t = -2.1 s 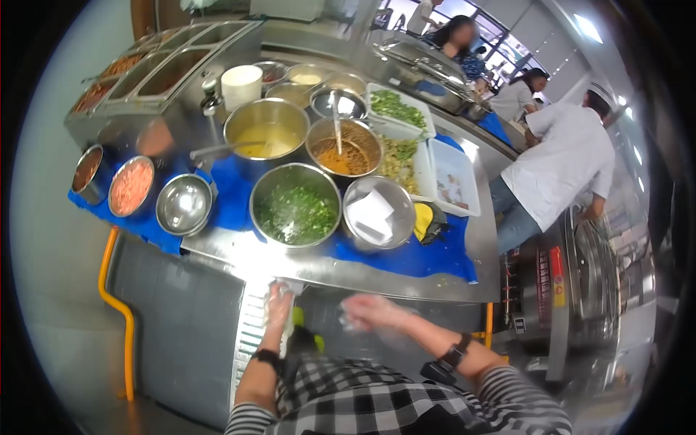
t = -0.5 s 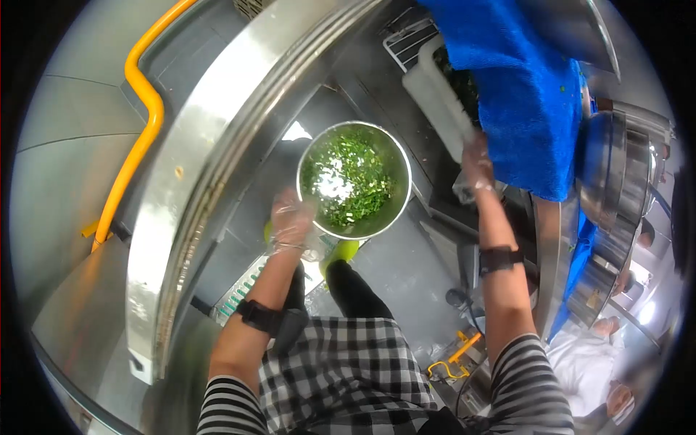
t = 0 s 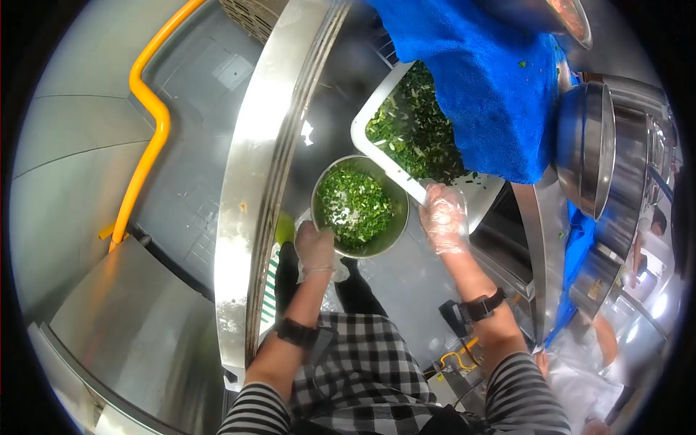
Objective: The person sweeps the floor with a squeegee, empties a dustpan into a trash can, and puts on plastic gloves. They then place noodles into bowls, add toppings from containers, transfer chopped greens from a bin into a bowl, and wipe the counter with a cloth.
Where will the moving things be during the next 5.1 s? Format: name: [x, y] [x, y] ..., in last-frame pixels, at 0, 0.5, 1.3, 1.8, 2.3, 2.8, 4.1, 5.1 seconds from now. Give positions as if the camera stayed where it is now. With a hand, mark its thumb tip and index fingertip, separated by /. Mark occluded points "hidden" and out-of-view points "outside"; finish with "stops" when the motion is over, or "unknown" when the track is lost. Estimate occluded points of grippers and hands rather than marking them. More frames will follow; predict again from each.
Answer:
steel pot of chopped greens: [360, 207] [371, 210] [384, 222] [385, 220] [387, 222] [388, 222] [389, 212] [385, 208]
white bin of chopped greens: [426, 133] [416, 116] stops
left hand: [328, 230]/[321, 232] [325, 224]/[319, 230] [342, 236]/[334, 242] [341, 236]/[334, 242] [344, 234]/[336, 240] [349, 239]/[341, 243] [348, 233]/[337, 236] [344, 229]/[334, 233]
right hand: [425, 200]/[429, 194] [384, 139]/[390, 117] [458, 148]/[461, 132] [428, 132]/[436, 112] [458, 128]/[447, 123] [422, 183]/[417, 149] [479, 130]/[480, 115] [422, 214]/[418, 174]

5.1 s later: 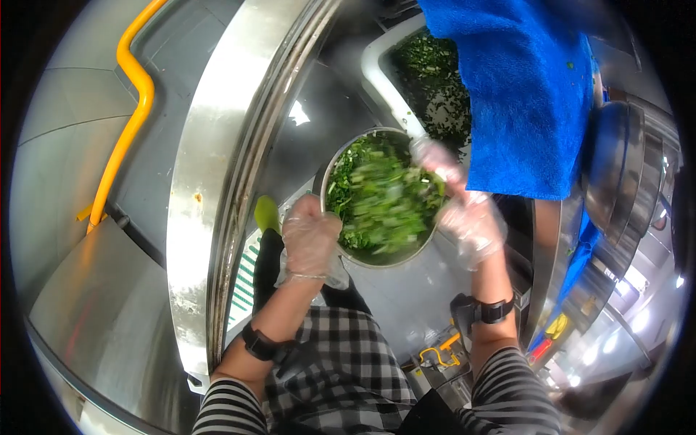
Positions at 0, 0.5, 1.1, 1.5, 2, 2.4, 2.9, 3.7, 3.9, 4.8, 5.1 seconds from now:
steel pot of chopped greens: [382, 198] [377, 196] [378, 185] [374, 187] [375, 186] [379, 185] [378, 179] [369, 167] [369, 168] [352, 172] [356, 234]
left hand: [332, 220]/[320, 224] [327, 212]/[312, 209] [331, 206]/[316, 208] [321, 204]/[303, 210] [326, 210]/[306, 206] [329, 211]/[313, 202] [329, 206]/[312, 208] [319, 194]/[303, 195] [320, 196]/[306, 196] [307, 198]/[303, 185] [308, 267]/[298, 259]
right hand: [427, 210]/[424, 162] [414, 102]/[410, 94] [479, 102]/[475, 90] [437, 66]/[437, 59] [475, 121]/[467, 111] [478, 127]/[484, 108] [476, 132]/[472, 119] [444, 111]/[445, 100] [441, 115]/[439, 105] [465, 156]/[443, 149] [460, 149]/[452, 137]

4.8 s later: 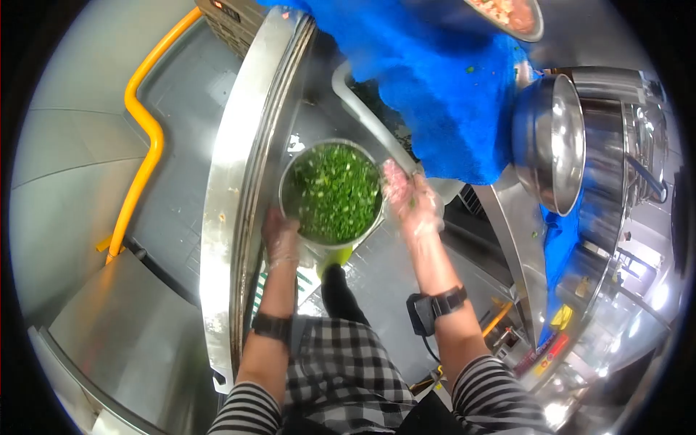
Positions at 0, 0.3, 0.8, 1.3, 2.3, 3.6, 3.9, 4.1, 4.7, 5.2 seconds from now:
steel pot of chopped greens: [333, 194] [343, 248] [346, 386] [288, 418] [585, 262] stops
steel refrigerator door: [246, 196] [246, 196] [246, 196] [341, 199] hidden hidden hidden hidden hidden hidden
empty steel bowl: [549, 144] [549, 144] [549, 144] [549, 144] [565, 154] [485, 377] [482, 430] outside [533, 430] [521, 423]
left hand: [295, 219]/[290, 208] [300, 277]/[292, 271] [256, 416]/[232, 402] outside/[173, 405] [568, 205]/[542, 200] [489, 382]/[493, 371] [488, 427]/[491, 421] outside outside/[524, 431] [525, 424]/[524, 423]
right hand: [424, 165]/[406, 162] [421, 159]/[418, 149] [332, 365]/[330, 363] [348, 348]/[340, 330] [463, 376]/[449, 377] outside [342, 421]/[341, 419] outside outside outside

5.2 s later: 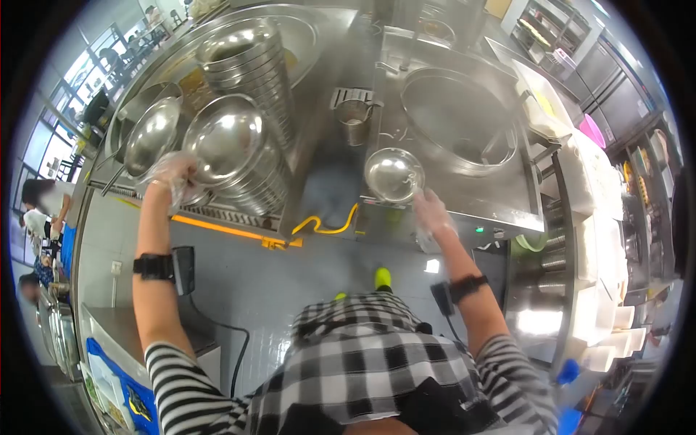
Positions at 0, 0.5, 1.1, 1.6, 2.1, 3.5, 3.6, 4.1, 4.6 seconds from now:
empty steel bowl: [224, 137] [155, 138] [155, 138] [155, 138] hidden hidden hidden hidden hidden
empty steel bowl: [394, 175] [369, 128] [217, 141] [217, 141] hidden hidden hidden hidden hidden
yellow and gray cloth: [138, 405] [138, 405] [138, 405] [138, 405] [138, 405] [105, 334] [105, 336] [92, 317] [95, 316]
large blue towel: [128, 397] [128, 397] [128, 397] [128, 397] [128, 397] [130, 396] [130, 394] [115, 379] [121, 378]
left hand: [196, 160]/[196, 171] [162, 197]/[169, 203] [248, 372]/[257, 371] outside outside [142, 393]/[139, 392] [141, 394]/[139, 392] [132, 389]/[130, 387] [136, 380]/[134, 378]
right hand: [418, 201]/[421, 196] [402, 147]/[401, 141] [283, 104]/[270, 79] [231, 384]/[230, 376] [167, 421]/[152, 416] [89, 341]/[90, 333] [89, 340]/[92, 336] [80, 324]/[82, 322] [84, 323]/[85, 320]

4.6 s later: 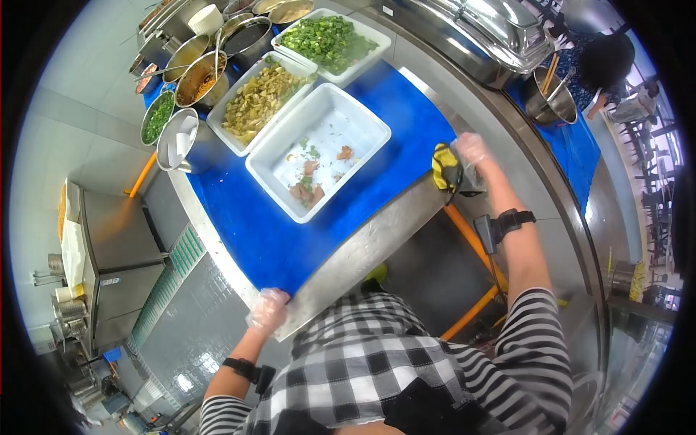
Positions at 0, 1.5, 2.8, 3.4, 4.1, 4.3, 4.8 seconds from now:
yellow and gray cloth: [454, 170] [235, 308] [446, 139] [399, 120] [447, 129] [422, 134] [518, 191]
large blue towel: [304, 212] [259, 204] [347, 120] [327, 153] [283, 192] stops
white tray with food scraps: [319, 151] [319, 151] [304, 151] [292, 140] [340, 146] [340, 146] [396, 131]
left hand: [278, 304]/[284, 298] [205, 202]/[201, 204] [385, 132]/[380, 114] [351, 103]/[348, 94] [404, 167]/[407, 144] [291, 172]/[265, 165] [349, 166]/[349, 163]
right hand: [455, 143]/[460, 143] [237, 308]/[231, 307] [445, 156]/[443, 145] [382, 122]/[375, 111] [448, 129]/[450, 116] [423, 129]/[424, 120] [513, 171]/[516, 168]

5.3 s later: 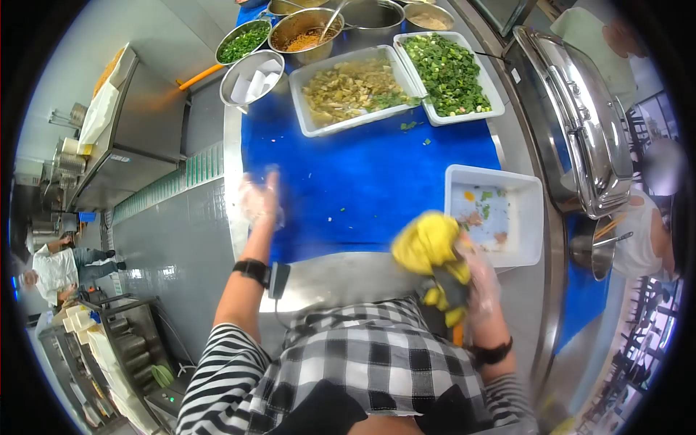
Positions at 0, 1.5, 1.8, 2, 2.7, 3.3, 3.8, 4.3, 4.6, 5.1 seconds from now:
yellow and gray cloth: [435, 259] [252, 146] [206, 191] [234, 188] [285, 203] [288, 224] [435, 274] [383, 271] [295, 265] [171, 197]
white tray with food scraps: [493, 215] [493, 215] [493, 215] [493, 215] [493, 215] [493, 215] [485, 216] [407, 184] [359, 166] [359, 166]
left hand: [280, 178]/[260, 181] [234, 197]/[233, 198] [224, 214]/[225, 208] [209, 233]/[212, 234] [215, 262]/[218, 262] [204, 269]/[206, 269] [250, 321]/[253, 314] [230, 275]/[233, 270] [207, 253]/[210, 251] [177, 182]/[180, 183]
right hand: [458, 256]/[446, 232] [247, 141]/[243, 134] [213, 181]/[207, 175] [231, 204]/[225, 201] [272, 227]/[267, 219] [302, 247]/[293, 240] [468, 258]/[448, 253] [401, 236]/[404, 236] [314, 245]/[315, 240] [180, 178]/[181, 178]

